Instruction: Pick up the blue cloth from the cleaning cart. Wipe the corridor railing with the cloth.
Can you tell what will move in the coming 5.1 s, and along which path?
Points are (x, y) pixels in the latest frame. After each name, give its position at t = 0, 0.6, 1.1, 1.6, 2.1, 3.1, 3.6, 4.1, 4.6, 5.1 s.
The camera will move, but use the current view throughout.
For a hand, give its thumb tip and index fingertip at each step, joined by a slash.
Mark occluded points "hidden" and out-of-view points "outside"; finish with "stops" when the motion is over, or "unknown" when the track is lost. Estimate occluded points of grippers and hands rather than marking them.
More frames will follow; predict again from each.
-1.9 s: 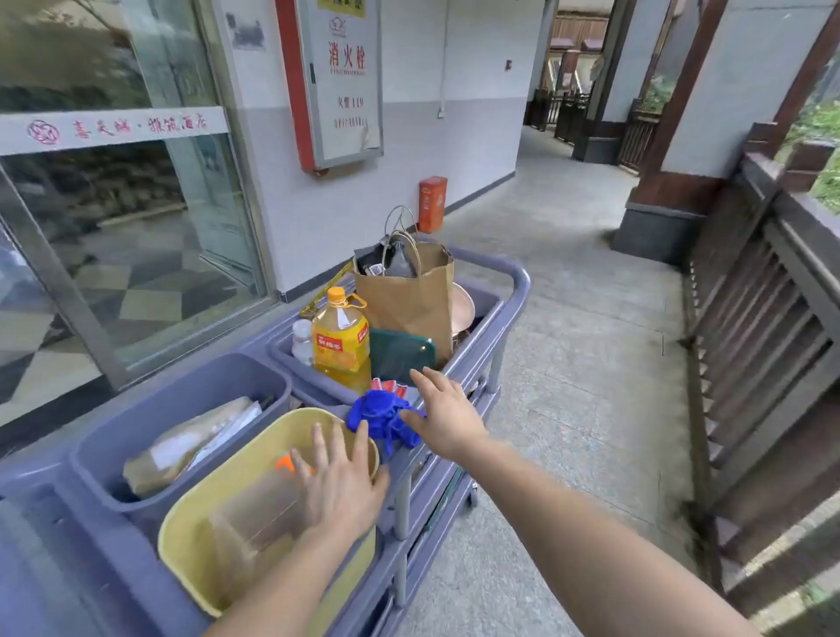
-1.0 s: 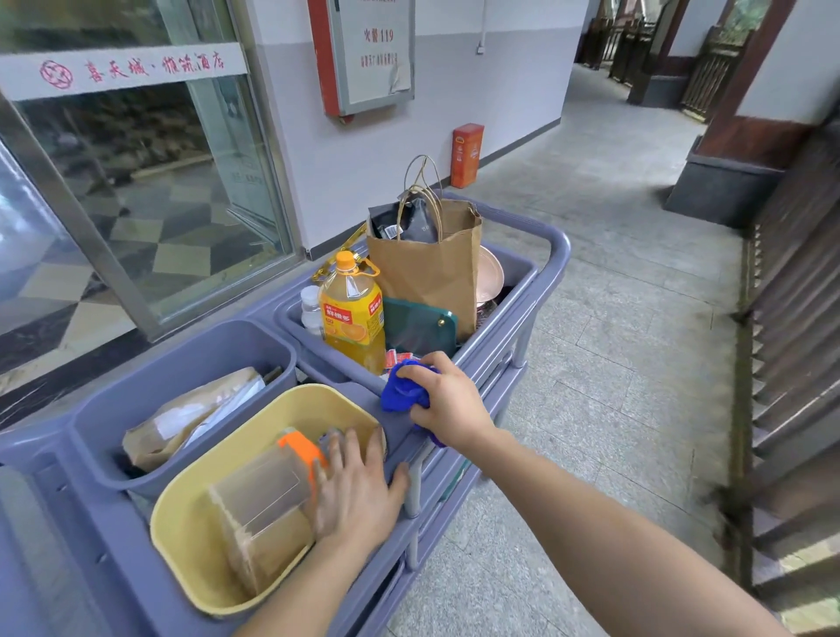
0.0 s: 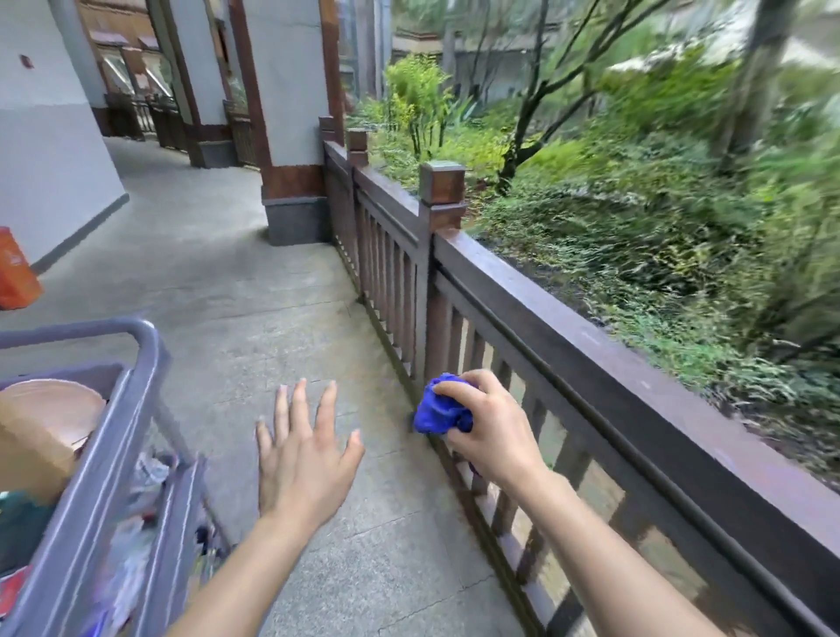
blue cloth: (442, 408) (701, 391) (825, 501) outside (751, 432) (651, 362) (599, 342) (608, 334) (571, 314) (540, 301)
left hand: (353, 434)/(328, 388) (563, 360)/(551, 325) (616, 347)/(624, 336) (614, 350)/(618, 348) (614, 349)/(619, 346) (571, 317)/(575, 317) (570, 320)/(575, 318) (570, 325)/(577, 317) (534, 292)/(543, 288) (510, 270)/(522, 263)
right hand: (455, 433)/(437, 392) (706, 424)/(701, 377) (779, 504)/(818, 496) outside (729, 434)/(754, 432) (644, 360)/(663, 357) (588, 349)/(605, 341) (597, 338)/(615, 330) (567, 320)/(580, 308) (529, 313)/(541, 297)

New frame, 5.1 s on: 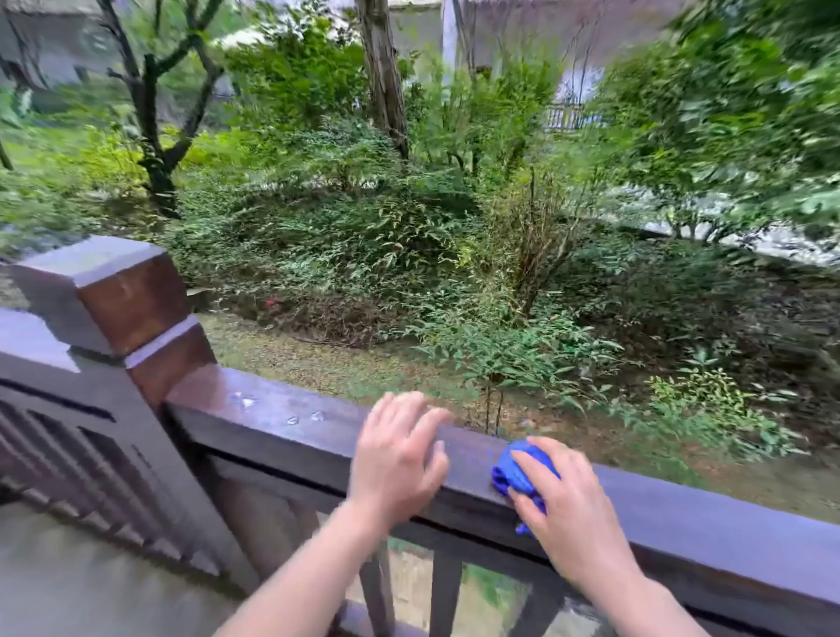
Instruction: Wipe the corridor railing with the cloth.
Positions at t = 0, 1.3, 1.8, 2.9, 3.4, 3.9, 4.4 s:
blue cloth: (521, 472) (399, 431) (335, 422) (299, 410) (254, 390) (241, 409) (246, 376)
left hand: (435, 445)/(441, 414) (270, 404)/(278, 387) (129, 270)/(99, 250) (124, 264)/(117, 249) (121, 263)/(116, 250) stops
right hand: (518, 506)/(519, 465) (395, 449)/(398, 419) (332, 443)/(334, 416) (298, 422)/(302, 400) (248, 396)/(259, 378) (247, 418)/(251, 400) (246, 367)/(260, 359)

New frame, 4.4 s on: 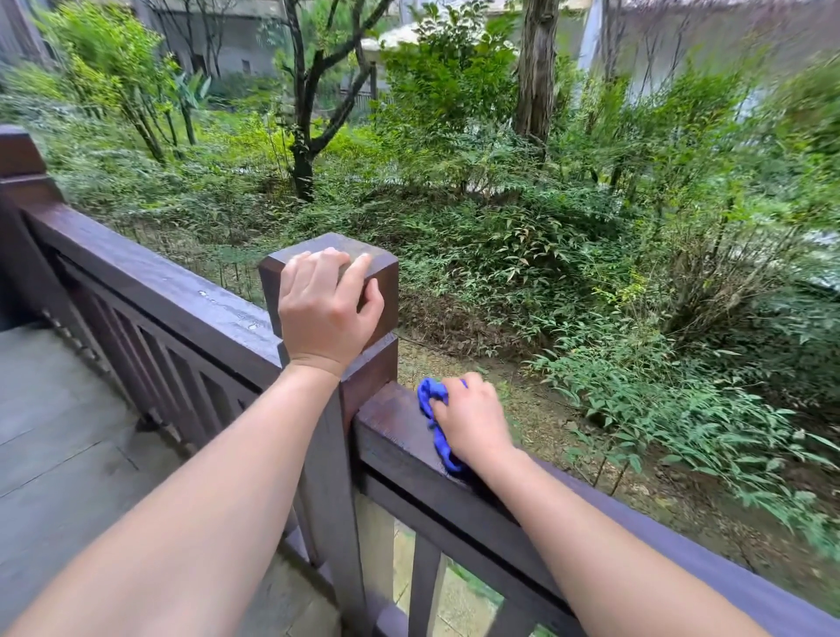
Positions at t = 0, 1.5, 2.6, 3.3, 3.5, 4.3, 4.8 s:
blue cloth: (434, 407) (405, 416) (245, 329) (254, 322) (268, 323) (233, 277) (211, 282)
left hand: (360, 270)/(360, 256) (359, 278)/(365, 264) (161, 313)/(173, 300) (192, 283)/(211, 286) (182, 285)/(204, 281) stops
right hand: (439, 399)/(449, 390) (398, 432)/(406, 423) (234, 318)/(245, 309) (246, 330)/(249, 318) (266, 321)/(270, 315) (238, 255)/(248, 258) (205, 285)/(211, 281)

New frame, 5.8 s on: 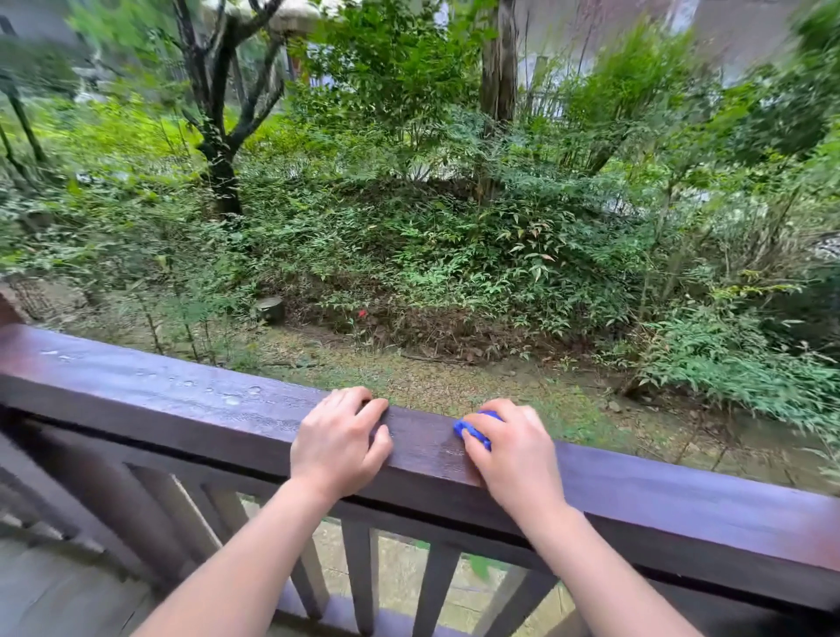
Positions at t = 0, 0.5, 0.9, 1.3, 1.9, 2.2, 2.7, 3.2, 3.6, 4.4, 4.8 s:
blue cloth: (475, 428) (408, 449) (380, 424) (339, 409) (294, 407) (278, 404) (246, 394) (188, 395) (169, 372) (67, 365) (46, 366)
left hand: (380, 429)/(378, 414) (378, 423)/(377, 413) (353, 405)/(362, 390) (208, 390)/(214, 382) (191, 391)/(200, 375) (192, 392)/(201, 375) (191, 388)/(201, 372) (147, 377)/(166, 364) (132, 378)/(144, 363) outside outside
right hand: (467, 433)/(468, 427) (406, 475)/(396, 456) (368, 416)/(372, 409) (331, 411)/(333, 402) (285, 411)/(284, 395) (269, 414)/(269, 399) (235, 387)/(244, 382) (179, 404)/(182, 395) (163, 377)/(167, 367) (54, 385)/(65, 376) (37, 385)/(43, 371)

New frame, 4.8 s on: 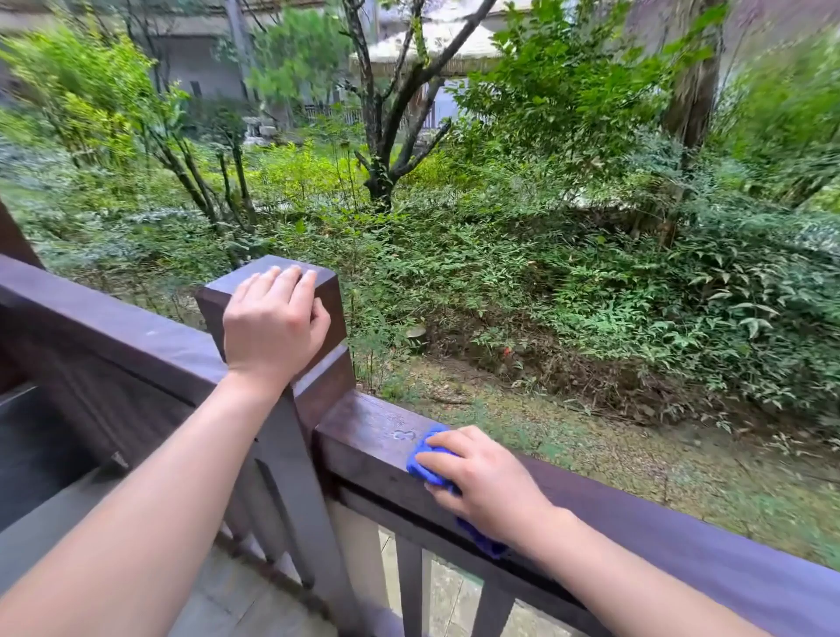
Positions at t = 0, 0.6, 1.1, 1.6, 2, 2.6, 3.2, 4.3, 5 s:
blue cloth: (432, 462) (416, 441) (396, 444) (352, 428) (373, 437) (412, 451) (500, 468) (555, 518) outside
left hand: (305, 292)/(304, 272) (304, 292)/(305, 272) (304, 291)/(307, 273) (303, 291)/(307, 274) (304, 292)/(306, 275) (303, 296)/(303, 278) (307, 322)/(300, 287) (413, 400)/(409, 353) (568, 484)/(564, 419)
right hand: (431, 486)/(426, 466) (407, 438)/(409, 428) (395, 456)/(389, 440) (344, 417)/(358, 413) (369, 441)/(370, 435) (403, 448)/(420, 450) (487, 432)/(500, 431) (535, 460)/(541, 448) (705, 559)/(706, 540)

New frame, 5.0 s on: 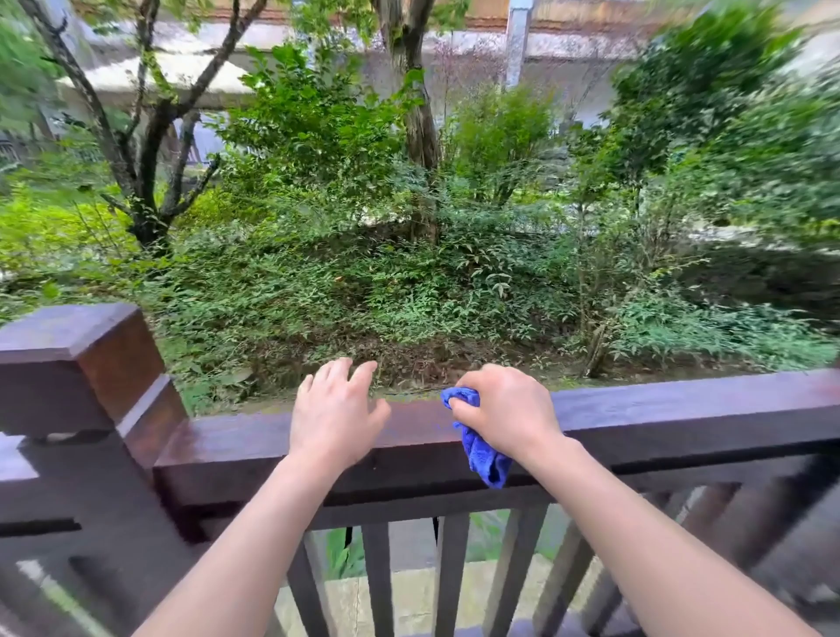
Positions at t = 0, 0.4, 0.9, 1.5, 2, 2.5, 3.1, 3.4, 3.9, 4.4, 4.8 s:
blue cloth: (475, 437) (510, 438) (662, 511) outside outside outside outside outside outside outside outside
left hand: (381, 395)/(369, 358) (426, 381)/(425, 347) (561, 418)/(561, 385) (834, 492)/(821, 455) outside outside outside outside outside outside outside
right hand: (455, 397)/(457, 391) (494, 393)/(503, 386) (652, 451)/(668, 454) outside outside outside outside outside outside outside outside

